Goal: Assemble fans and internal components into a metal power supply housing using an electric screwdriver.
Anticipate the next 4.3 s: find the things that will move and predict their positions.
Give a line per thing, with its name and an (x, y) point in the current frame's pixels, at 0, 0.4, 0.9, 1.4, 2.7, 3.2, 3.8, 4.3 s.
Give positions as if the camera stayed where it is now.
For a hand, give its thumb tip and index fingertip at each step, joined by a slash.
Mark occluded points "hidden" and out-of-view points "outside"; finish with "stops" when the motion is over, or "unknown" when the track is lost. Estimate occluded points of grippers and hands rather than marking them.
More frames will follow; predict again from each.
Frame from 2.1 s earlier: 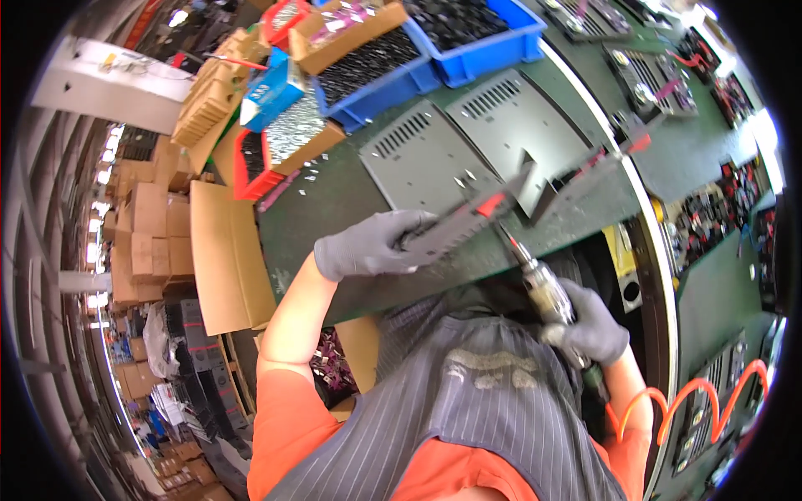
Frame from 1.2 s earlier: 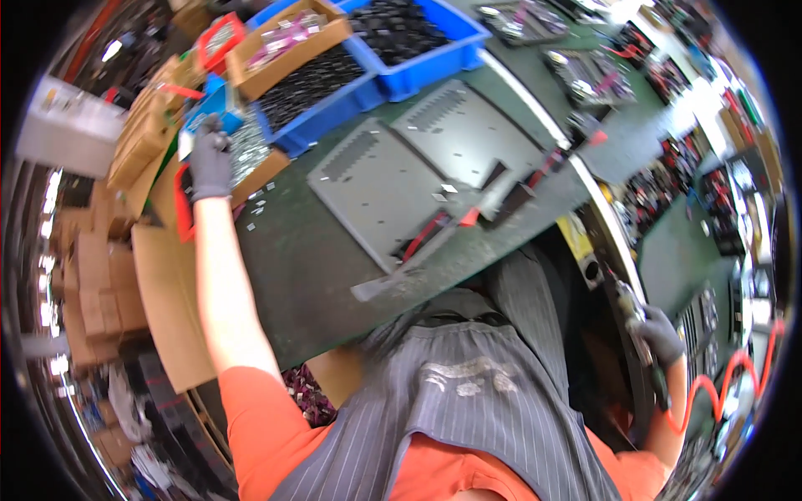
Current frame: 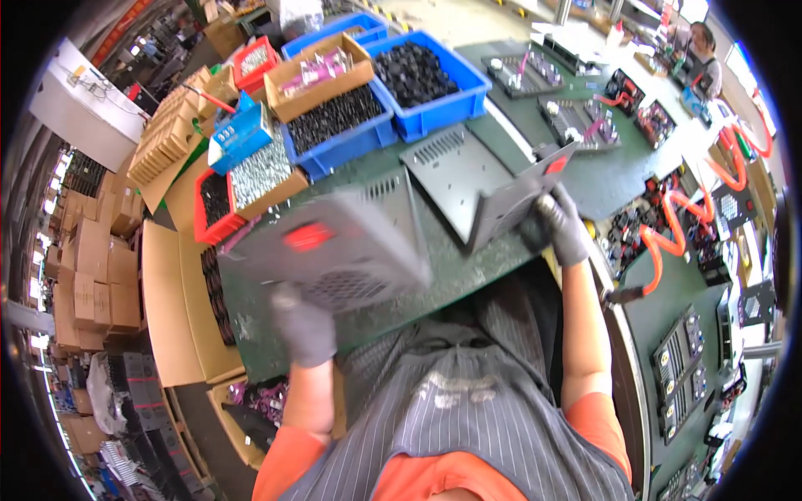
gray L-shaped metal housing with fan: (341, 248) (301, 292) (304, 284) (310, 289) (309, 291) (311, 288) (307, 294) (312, 274)
gray L-shaped metal housing with fan: (482, 185) (445, 167) (450, 184) stops
black front panel with knobs and wires: (580, 123) (580, 123) (580, 123) (583, 121) (321, 199) (339, 182) (345, 199) (332, 183)
left hand: (287, 287)/(293, 260) (239, 302)/(252, 278) (317, 296)/(297, 278) (324, 282)/(306, 271) (320, 290)/(302, 279) (318, 292)/(297, 279) (318, 294)/(300, 284) (315, 285)/(302, 261)
right hand: (546, 197)/(541, 173) (409, 174)/(404, 143) (592, 139)/(598, 151) (595, 133)/(585, 137) (352, 210)/(354, 182) (352, 216)/(332, 155) (356, 206)/(348, 163) (358, 199)/(352, 151)

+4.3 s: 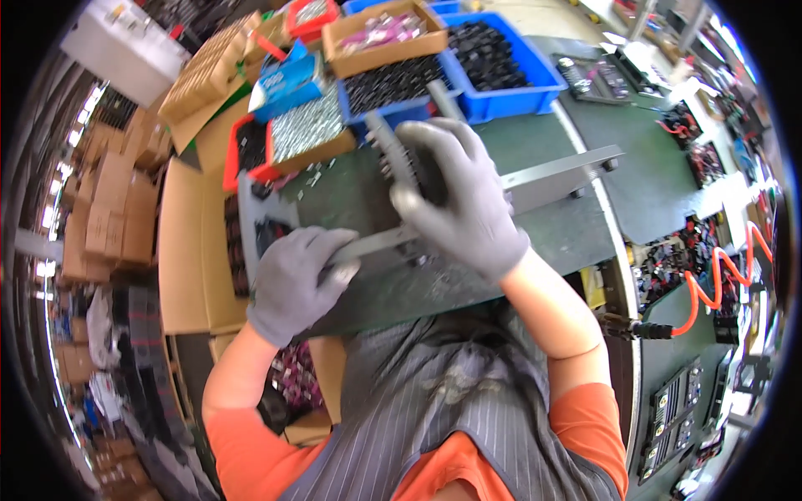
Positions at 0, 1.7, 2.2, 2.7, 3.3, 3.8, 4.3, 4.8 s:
gray L-shaped metal housing with fan: (351, 250) (316, 269) stops
gray L-shaped metal housing with fan: (533, 183) (512, 208) (516, 221) (509, 211) (504, 220) stops
black front panel with knobs and wires: (399, 163) (392, 179) stops
black front panel with knobs and wires: (593, 78) (589, 127) (561, 141) (552, 138) (561, 145) stops
left hand: (354, 265)/(345, 237) (511, 227)/(493, 204) (514, 231)/(501, 207) (517, 222)/(512, 184) (262, 165)/(257, 157) (270, 160)/(270, 163) (231, 144)/(234, 137) (197, 116)/(216, 99)
right hand: (422, 185)/(426, 132) (616, 135)/(628, 113) (598, 166)/(586, 142) (602, 153)/(586, 141) (603, 224)/(592, 218) (614, 370)/(607, 369) (629, 332)/(627, 327) (610, 341)/(600, 327)

